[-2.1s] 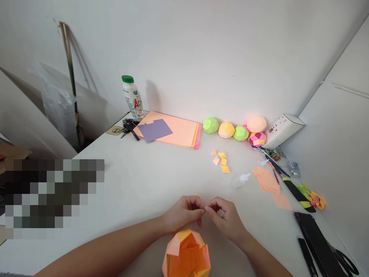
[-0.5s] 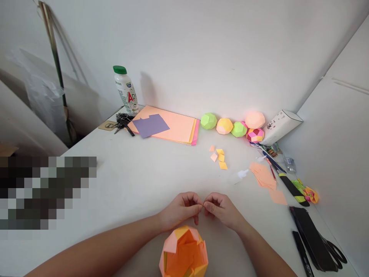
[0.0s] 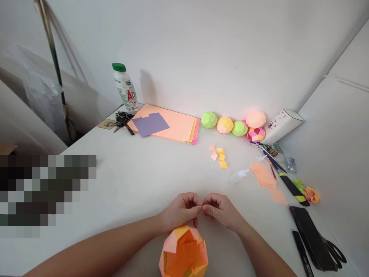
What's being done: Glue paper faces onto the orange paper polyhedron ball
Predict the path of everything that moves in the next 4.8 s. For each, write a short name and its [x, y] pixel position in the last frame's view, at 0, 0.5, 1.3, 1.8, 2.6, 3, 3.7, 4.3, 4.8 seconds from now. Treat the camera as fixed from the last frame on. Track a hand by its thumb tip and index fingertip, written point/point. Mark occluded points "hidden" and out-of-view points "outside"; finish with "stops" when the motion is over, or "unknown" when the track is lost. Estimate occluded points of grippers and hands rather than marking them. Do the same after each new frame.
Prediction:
large orange paper polyhedron ball with an opening: [184, 255] [184, 255] [184, 255] [184, 255] [184, 255] [184, 255] [184, 255] [187, 252] [203, 219]
left hand: [205, 210]/[199, 210] [205, 209]/[198, 210] [203, 209]/[197, 209] [204, 209]/[197, 211] [202, 209]/[196, 209] [204, 209]/[198, 209] [201, 213]/[197, 212] [202, 194]/[194, 204] [195, 186]/[201, 191]
right hand: [202, 206]/[206, 210] [202, 205]/[206, 211] [202, 207]/[205, 211] [201, 208]/[206, 211] [202, 208]/[205, 211] [202, 207]/[206, 211] [201, 209]/[205, 212] [199, 234]/[195, 227] [208, 206]/[209, 208]

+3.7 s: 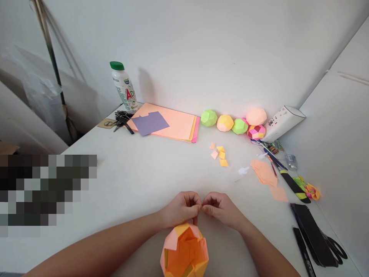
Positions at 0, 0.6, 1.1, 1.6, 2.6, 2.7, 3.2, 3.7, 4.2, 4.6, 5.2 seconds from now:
large orange paper polyhedron ball with an opening: [184, 252] [188, 249] [203, 217] [203, 198] [206, 198] [205, 198] [204, 196] [205, 199] [205, 200] stops
left hand: [201, 211]/[197, 209] [202, 192]/[195, 202] [195, 184]/[201, 189] [198, 189]/[208, 185] [196, 190]/[212, 187] [196, 194]/[206, 185] [199, 200]/[198, 176] [203, 213]/[203, 184] [205, 217]/[206, 187] [204, 216]/[205, 187] [206, 222]/[207, 188]
right hand: [202, 207]/[205, 210] [200, 232]/[196, 224] [209, 204]/[209, 205] [218, 186]/[213, 189] [211, 205]/[212, 209] [210, 205]/[213, 210] [210, 207]/[212, 211] [209, 207]/[210, 213] [212, 201]/[215, 211] [207, 210]/[210, 215] [207, 209]/[215, 217]

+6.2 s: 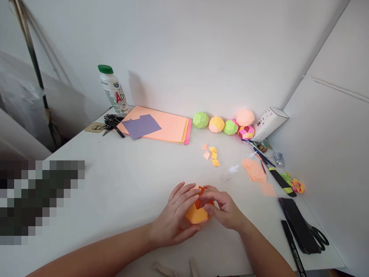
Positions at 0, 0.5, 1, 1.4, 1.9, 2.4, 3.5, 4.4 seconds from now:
large orange paper polyhedron ball with an opening: [197, 205] [192, 204] [197, 201] [196, 214] [198, 221] [196, 226] stops
small clear glue bottle: [228, 173] [228, 173] [228, 173] [229, 174] [226, 173] [231, 175] [212, 187] [212, 189]
left hand: [197, 224]/[202, 197] [192, 213]/[193, 209] [191, 208]/[191, 212] [192, 199]/[195, 203] [192, 205]/[193, 209] stops
right hand: [205, 205]/[198, 203] [206, 207]/[199, 202] [226, 185]/[224, 182] [224, 177]/[233, 166] [221, 179]/[226, 169] [230, 180]/[226, 170] [203, 195]/[209, 188] [203, 196]/[210, 191]

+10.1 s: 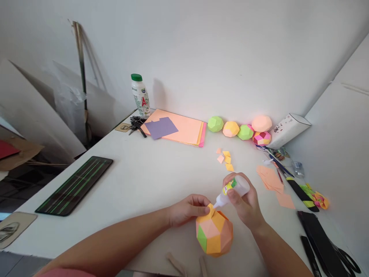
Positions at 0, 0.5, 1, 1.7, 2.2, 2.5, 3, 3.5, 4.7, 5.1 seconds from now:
small clear glue bottle: [232, 191] [233, 194] [233, 194] [233, 194] [232, 194] [232, 193] [236, 193] [232, 193] [236, 194] [255, 181]
right hand: [227, 188]/[229, 189] [223, 196]/[227, 195] [220, 196]/[227, 195] [220, 195]/[229, 196] [218, 194]/[230, 196] [219, 192]/[229, 195] [223, 192]/[229, 193] [220, 196]/[228, 194] [222, 190]/[229, 190] [257, 177]/[255, 175]

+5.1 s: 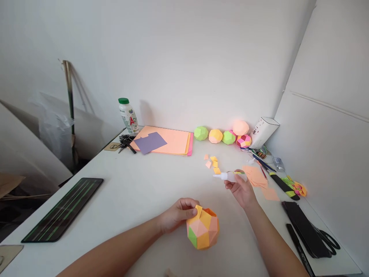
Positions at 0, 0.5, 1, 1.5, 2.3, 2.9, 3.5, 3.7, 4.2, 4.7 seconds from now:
large orange paper polyhedron ball with an opening: [202, 228] [203, 231] [205, 234] [205, 233] [204, 233] [203, 233] [202, 233] [202, 233] [201, 242] [201, 242]
small clear glue bottle: [233, 177] [228, 202] [224, 205] [222, 205] [221, 203] [230, 189] [230, 181] stops
left hand: [198, 211]/[197, 217] [201, 212]/[201, 219] [202, 214]/[205, 222] [202, 214]/[204, 222] [202, 214]/[203, 222] [200, 214]/[201, 223] [197, 217]/[199, 223] [198, 218]/[199, 222] [198, 222]/[200, 223] [198, 219]/[200, 223]
right hand: [235, 174]/[235, 173] [229, 207]/[229, 198] [225, 211]/[224, 202] [222, 216]/[223, 203] [220, 209]/[221, 200] [233, 188]/[232, 185] [226, 184]/[228, 186] [210, 207]/[210, 214] [209, 228]/[205, 224] [208, 229]/[208, 222]

